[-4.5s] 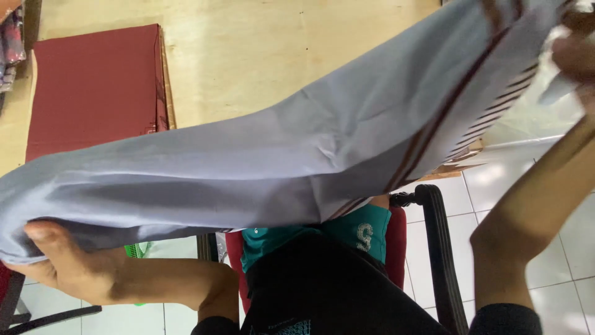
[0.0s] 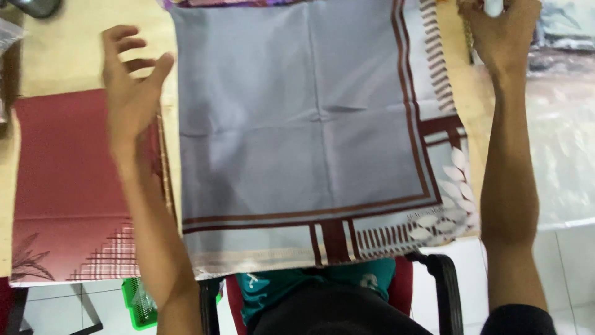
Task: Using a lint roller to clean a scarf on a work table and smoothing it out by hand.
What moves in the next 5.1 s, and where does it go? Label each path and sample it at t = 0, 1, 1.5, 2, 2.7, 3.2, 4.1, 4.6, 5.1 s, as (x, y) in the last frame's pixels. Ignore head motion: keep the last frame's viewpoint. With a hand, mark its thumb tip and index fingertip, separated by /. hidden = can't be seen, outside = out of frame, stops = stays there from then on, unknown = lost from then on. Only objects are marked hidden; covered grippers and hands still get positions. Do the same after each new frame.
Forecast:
grey scarf with maroon patterned border: (321, 126) (323, 146) (320, 150) (320, 151) (320, 153) (319, 151) (322, 145) (327, 137) (327, 133)
white lint roller: hidden (503, 163) (493, 173) (475, 193) (491, 183) (517, 168) (495, 195) (513, 190) (526, 194)
left hand: (171, 59)/(139, 33) (189, 244)/(183, 242) (168, 239)/(170, 239) (171, 246)/(174, 242) (173, 258)/(176, 251) (169, 261)/(163, 253) (189, 267)/(185, 256) (215, 238)/(204, 221) (195, 240)/(186, 221)

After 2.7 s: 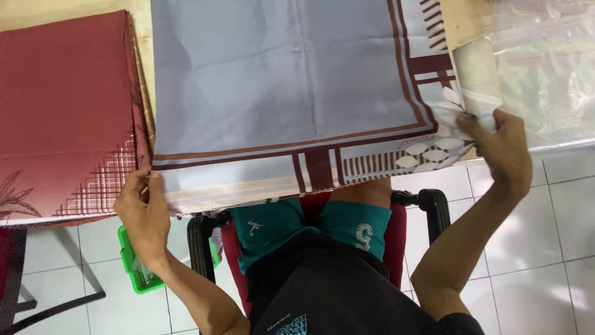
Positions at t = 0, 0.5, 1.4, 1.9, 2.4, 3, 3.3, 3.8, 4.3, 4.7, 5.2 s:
grey scarf with maroon patterned border: (305, 74) (303, 71) (307, 68) (312, 60) stops
white lint roller: (479, 86) (506, 65) (483, 100) (502, 93) (513, 88) (197, 79) (187, 82) (198, 162) (214, 188) (232, 224) (258, 198)
left hand: (155, 174)/(158, 170) (150, 173)/(143, 164) (172, 182)/(167, 171) (197, 154)/(185, 136) (175, 152)/(164, 129) (222, 150)/(188, 131) (157, 96)/(127, 68) (193, 78)/(204, 48) (197, 87)/(203, 47) (170, 82)/(163, 54) (200, 159)/(203, 149)
right hand: (458, 121)/(467, 128) (470, 102)/(506, 110) (451, 139)/(472, 137) (484, 122)/(509, 131) (499, 91)/(488, 99) (230, 88)/(230, 75) (224, 93)/(219, 77) (245, 150)/(223, 143) (263, 179)/(239, 169) (273, 236)/(264, 217) (273, 217)/(272, 217)

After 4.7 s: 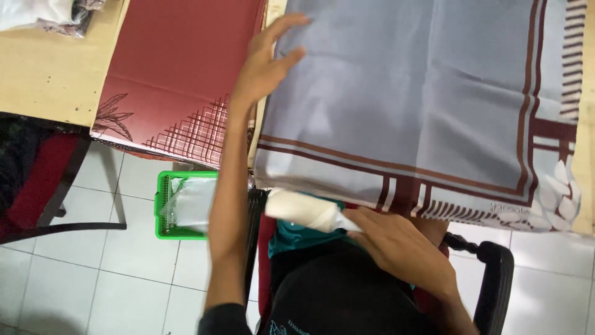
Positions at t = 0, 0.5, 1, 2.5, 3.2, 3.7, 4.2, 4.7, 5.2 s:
white lint roller: (309, 212) (319, 194) (353, 214) (471, 150) (373, 194) (400, 161) (433, 135) (301, 82) (295, 151)
left hand: (303, 62)/(310, 34) (302, 142)/(307, 133) (303, 143)/(309, 134) (358, 92)/(357, 56) (404, 74)/(420, 42) (403, 74)/(420, 41) (381, 40)/(393, 8) (315, 41)/(330, 33) (305, 64)/(330, 40)
right hand: (348, 238)/(341, 217) (328, 217)/(326, 217) (354, 235)/(365, 227) (468, 189)/(466, 194) (412, 208)/(408, 187) (433, 189)/(430, 167) (449, 178)/(447, 159) (335, 100)/(333, 89) (334, 164)/(323, 151)

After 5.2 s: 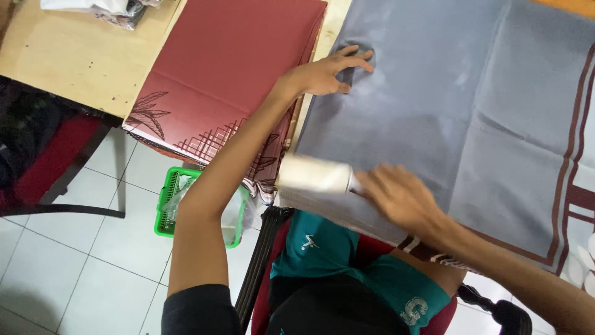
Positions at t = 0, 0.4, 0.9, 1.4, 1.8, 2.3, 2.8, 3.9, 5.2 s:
white lint roller: (322, 176) (326, 210) (327, 22) (306, 14) (300, 16) (334, 100) (322, 145) (491, 242) (474, 275)
left hand: (345, 91)/(374, 73) (346, 87)/(361, 63) (306, 107)/(306, 113) (307, 122)/(306, 110) (291, 158)/(298, 149) (284, 197)/(282, 175) (352, 91)/(363, 65) (401, 198)/(411, 162) (431, 250)/(480, 213)
right hand: (360, 196)/(351, 181) (376, 212)/(366, 197) (356, 46)/(356, 41) (337, 40)/(340, 41) (329, 37)/(334, 28) (365, 120)/(365, 106) (359, 161)/(356, 155) (478, 284)/(486, 283) (434, 261)/(445, 266)

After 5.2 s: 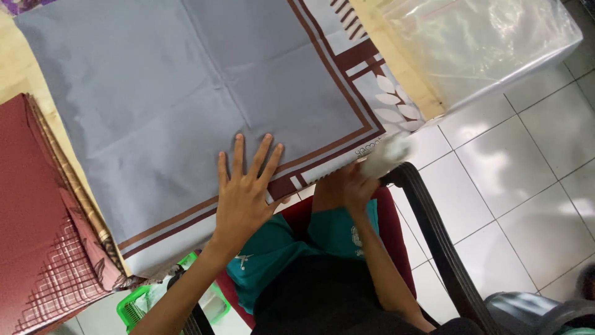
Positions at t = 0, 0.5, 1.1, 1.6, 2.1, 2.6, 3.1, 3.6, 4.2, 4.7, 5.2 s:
white lint roller: (384, 157) (320, 188) (330, 180) (421, 166) (320, 146) (315, 105) (381, 47) (347, 59) (331, 68) (303, 79) (382, 32)
left hand: (291, 198)/(282, 144) (293, 198)/(280, 143) (290, 197)/(281, 145) (293, 203)/(270, 140) (267, 110)/(247, 71) (262, 103)/(231, 58) (257, 104)/(229, 63) (255, 106)/(223, 63) (253, 104)/(222, 61) (258, 107)/(215, 53) (265, 117)/(225, 63)
right hand: (354, 174)/(363, 171) (325, 190)/(327, 194) (338, 200)/(336, 190) (391, 188)/(387, 176) (340, 188)/(347, 176) (340, 151)/(346, 133) (384, 90)/(392, 76) (361, 103)/(365, 88) (351, 110)/(352, 93) (333, 120)/(334, 105) (383, 81)/(387, 67)

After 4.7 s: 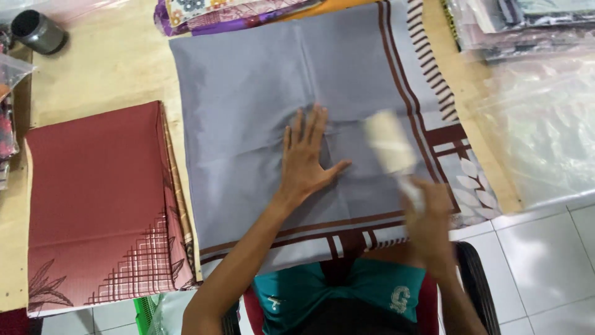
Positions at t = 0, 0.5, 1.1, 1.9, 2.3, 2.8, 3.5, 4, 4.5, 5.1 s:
white lint roller: (393, 149) (479, 129) (453, 172) (495, 197) (454, 212) (381, 249) (425, 250) (411, 197) (253, 173) (284, 208)
left hand: (353, 166)/(329, 114) (355, 175)/(333, 122) (352, 170)/(351, 139) (376, 253)/(363, 187) (376, 251)/(364, 187) (377, 257)/(368, 187) (374, 261)/(363, 184) (301, 138)/(303, 105) (267, 121)/(280, 105) (271, 120)/(280, 107)
right hand: (412, 192)/(417, 179) (469, 169)/(476, 158) (445, 219)/(457, 208) (480, 244)/(493, 237) (452, 259)/(460, 252) (389, 261)/(400, 254) (420, 264)/(416, 254) (433, 225)/(432, 219) (291, 173)/(284, 163) (320, 208)/(308, 200)

